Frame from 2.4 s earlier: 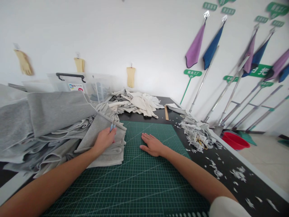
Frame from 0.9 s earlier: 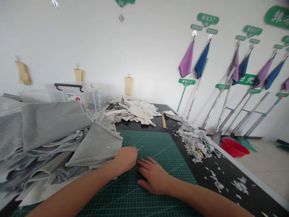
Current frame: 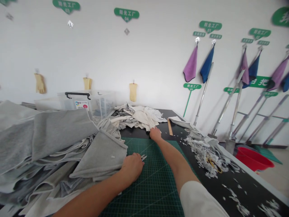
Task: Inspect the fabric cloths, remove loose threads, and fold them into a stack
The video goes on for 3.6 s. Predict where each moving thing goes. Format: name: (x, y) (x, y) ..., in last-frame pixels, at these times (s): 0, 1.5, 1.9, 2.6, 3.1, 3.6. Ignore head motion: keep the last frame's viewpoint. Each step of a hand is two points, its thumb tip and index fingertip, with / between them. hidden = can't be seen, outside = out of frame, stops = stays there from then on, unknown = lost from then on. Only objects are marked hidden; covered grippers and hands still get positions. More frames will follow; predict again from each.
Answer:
blue thread snips: (143, 157) hidden (140, 174) stops
off-white fabric cloth: (146, 118) (156, 133) (158, 120) (163, 140) (168, 133) (167, 136)
left hand: (144, 162)/(139, 160) (157, 152)/(147, 131) (147, 138)/(147, 134) (143, 130)/(142, 132) (135, 110)/(132, 111) (146, 101)/(142, 103)
right hand: (150, 132)/(151, 129) (160, 87)/(155, 86) (175, 77)/(168, 76) (184, 87)/(178, 84) (201, 94)/(202, 86) (201, 98)/(201, 99)

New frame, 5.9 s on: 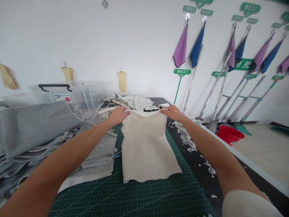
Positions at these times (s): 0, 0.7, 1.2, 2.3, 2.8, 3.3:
off-white fabric cloth: (146, 146) (148, 159) (149, 162) (149, 165) (151, 162) (154, 154)
left hand: (130, 113)/(129, 114) (127, 175)/(129, 173) (132, 206)/(132, 188) (130, 144)/(128, 146) (127, 147)/(128, 147) (126, 144)/(127, 145)

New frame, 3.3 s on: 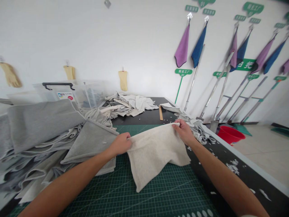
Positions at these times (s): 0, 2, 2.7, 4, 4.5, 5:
off-white fabric cloth: (156, 151) (154, 152) (152, 156) (157, 156) (161, 159) (159, 163)
left hand: (129, 141)/(130, 142) (130, 130)/(126, 126) (135, 146)/(128, 131) (167, 136)/(165, 140) (163, 137)/(165, 132) (157, 154)/(159, 144)
right hand: (174, 125)/(175, 124) (172, 130)/(171, 128) (150, 150)/(152, 135) (147, 181)/(144, 171) (149, 192)/(153, 190) (154, 156)/(151, 141)

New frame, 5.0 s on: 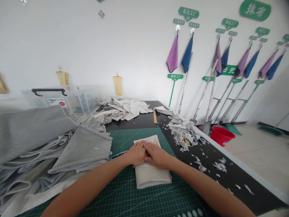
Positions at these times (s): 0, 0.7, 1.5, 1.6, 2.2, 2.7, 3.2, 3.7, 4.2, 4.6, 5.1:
off-white fabric cloth: (151, 165) (153, 156) (154, 152) (153, 152) (153, 152) (153, 152) (153, 156) (154, 155) (155, 156) (154, 150) (148, 151)
left hand: (149, 157)/(152, 146) (143, 148)/(144, 141) (162, 157)/(158, 158) (162, 158)/(160, 160) (168, 176)/(176, 175) (164, 170)/(172, 171) (162, 192)/(171, 188) (143, 144)/(143, 139) unknown
right hand: (145, 159)/(143, 144) (153, 147)/(154, 140) (158, 144)/(154, 140) (159, 144)/(154, 140) (161, 143)/(155, 140) (161, 143)/(155, 140) (161, 143)/(155, 140) (158, 140)/(162, 135) (159, 142)/(160, 140) (162, 133)/(163, 130) (156, 136)/(160, 118)

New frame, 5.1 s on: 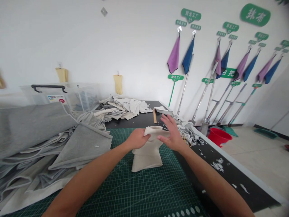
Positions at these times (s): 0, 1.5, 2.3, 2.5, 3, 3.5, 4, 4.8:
off-white fabric cloth: (148, 149) (157, 140) (147, 158) (148, 159) (148, 161) (148, 162) (148, 162) (146, 158)
left hand: (150, 135)/(151, 135) (141, 137)/(142, 139) (137, 157)/(135, 154) (139, 156)/(136, 147) (132, 164)/(141, 158) (135, 165)/(142, 161) (138, 172)/(146, 162) (136, 158)/(140, 157)
right hand: (157, 135)/(161, 117) (164, 112)/(164, 115) (145, 129)/(145, 127) (144, 142)/(144, 138) (146, 155)/(141, 149) (148, 156)/(142, 150) (156, 168)/(147, 155) (156, 165)/(151, 157)

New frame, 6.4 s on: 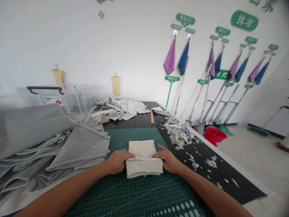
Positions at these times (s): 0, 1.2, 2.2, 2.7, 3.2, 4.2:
off-white fabric cloth: (144, 159) (143, 163) (143, 160) (141, 154) stops
left hand: (130, 162)/(136, 161) (127, 169)/(136, 166) (130, 161)/(136, 161) (132, 150)/(131, 154) (132, 149)/(130, 152) (132, 152)/(133, 145)
right hand: (158, 162)/(153, 161) (159, 168)/(149, 160) (153, 161)/(149, 157) (154, 147)/(155, 153) (152, 150)/(153, 150) (156, 150)/(156, 153)

